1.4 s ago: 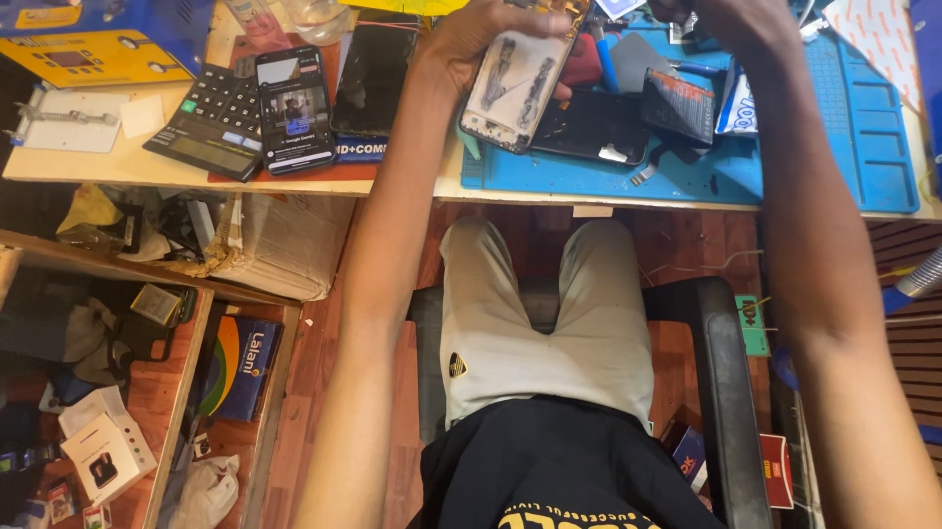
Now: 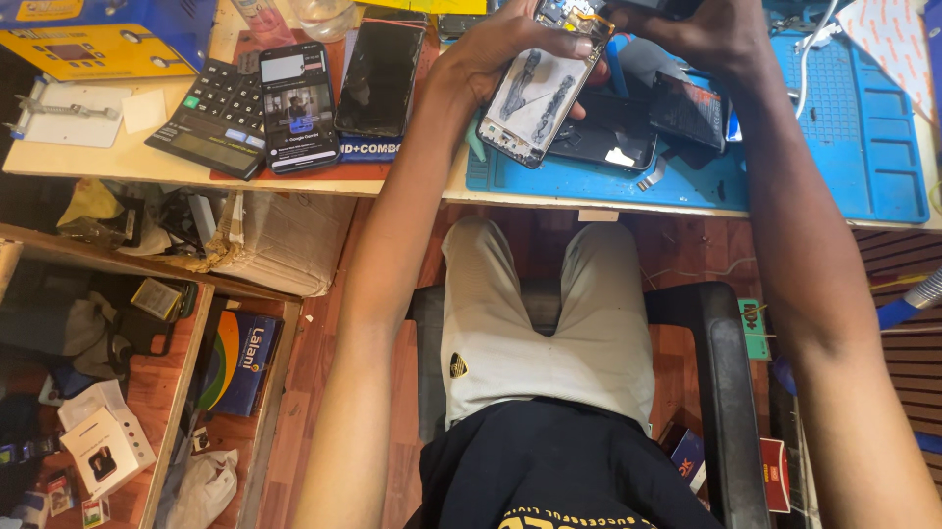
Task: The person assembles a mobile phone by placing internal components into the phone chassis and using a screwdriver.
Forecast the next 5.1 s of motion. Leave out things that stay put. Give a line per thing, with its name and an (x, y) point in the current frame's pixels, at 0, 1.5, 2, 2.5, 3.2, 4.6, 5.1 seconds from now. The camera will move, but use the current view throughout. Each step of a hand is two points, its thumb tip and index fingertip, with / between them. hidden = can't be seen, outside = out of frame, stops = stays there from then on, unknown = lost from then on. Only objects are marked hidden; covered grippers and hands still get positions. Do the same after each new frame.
open phone chassis: (539, 85) (529, 74) (532, 81) (534, 85) (535, 88) (536, 91) (498, 49)
grey pen screwdriver: hidden (661, 6) hidden hidden hidden (628, 14) (633, 54)
left hand: (579, 50)/(589, 13) outside/(592, 15) outside/(590, 22) outside/(590, 34) outside/(596, 39) outside/(605, 32) outside
right hand: (630, 34)/(636, 4) outside unknown

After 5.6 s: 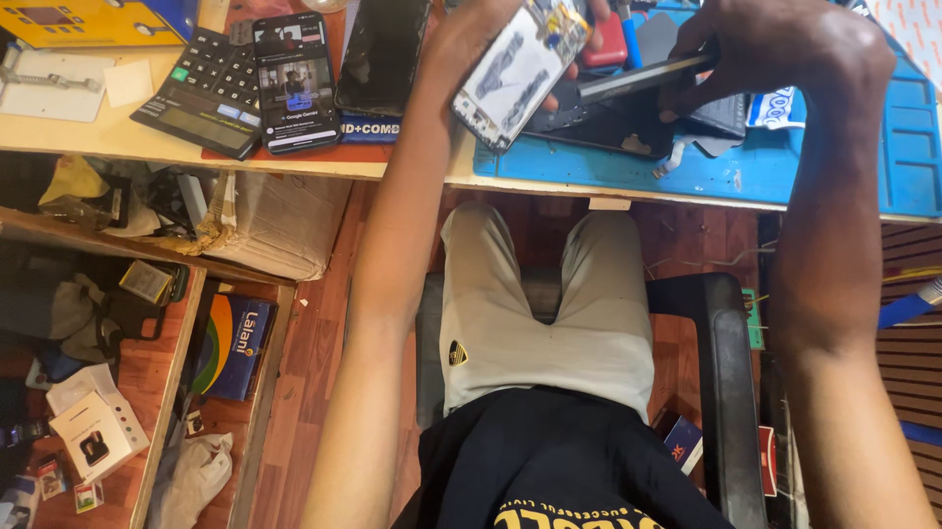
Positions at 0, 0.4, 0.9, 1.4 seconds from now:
grey pen screwdriver: (645, 76) (625, 95) stops
right hand: (674, 113)/(675, 74) (677, 117)/(676, 81) (674, 111)/(668, 80) (649, 109)/(654, 77)

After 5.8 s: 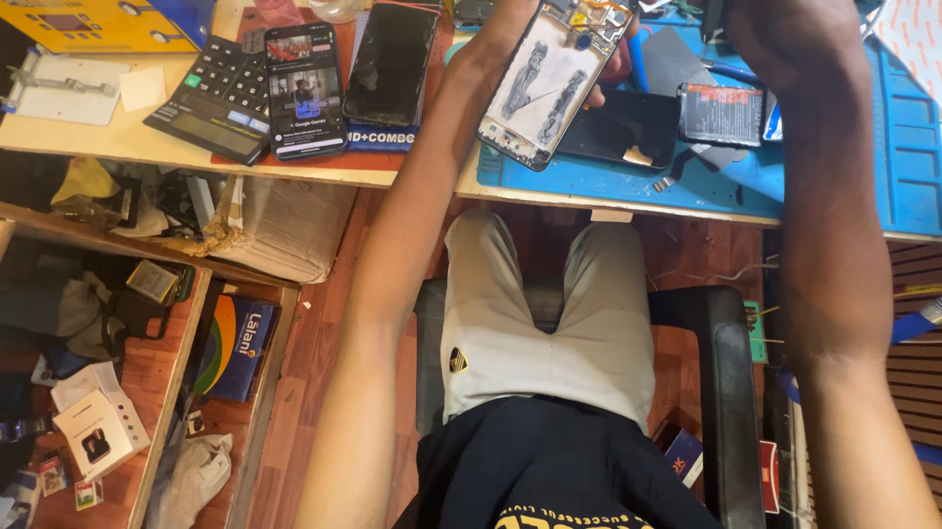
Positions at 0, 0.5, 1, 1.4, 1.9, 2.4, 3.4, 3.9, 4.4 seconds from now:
open phone chassis: (551, 82) (550, 83) (548, 84) (549, 79) (548, 80) (547, 79) (561, 79) (528, 16) (533, 11)
grey pen screwdriver: hidden hidden hidden outside outside outside outside outside (679, 35)
left hand: outside/(628, 29) outside/(630, 30) outside/(633, 30) outside/(634, 31) outside/(634, 29) outside/(630, 29) outside/(622, 15) outside outside

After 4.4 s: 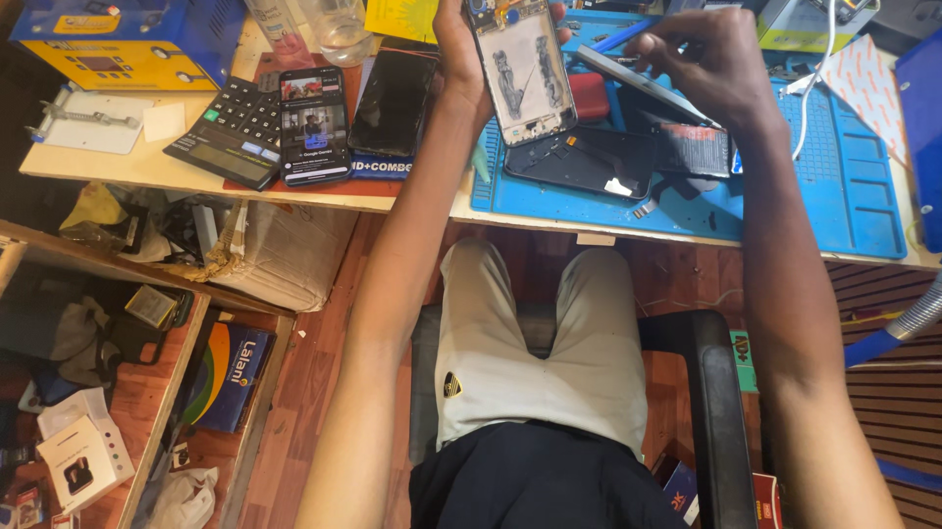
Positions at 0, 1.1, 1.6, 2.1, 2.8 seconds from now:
open phone chassis: (523, 62) (522, 42) (520, 42) (539, 57) (623, 92)
grey pen screwdriver: (643, 85) (617, 86) stops
blue and white glue tube: (737, 156) (737, 156) (737, 156) (737, 156) (721, 90)
left hand: outside outside/(543, 4) outside outside/(567, 22) (679, 47)/(681, 30)
right hand: (642, 46)/(643, 48) (613, 109)/(609, 91) (652, 104)/(642, 91) (709, 112)/(711, 96) (698, 80)/(744, 53)

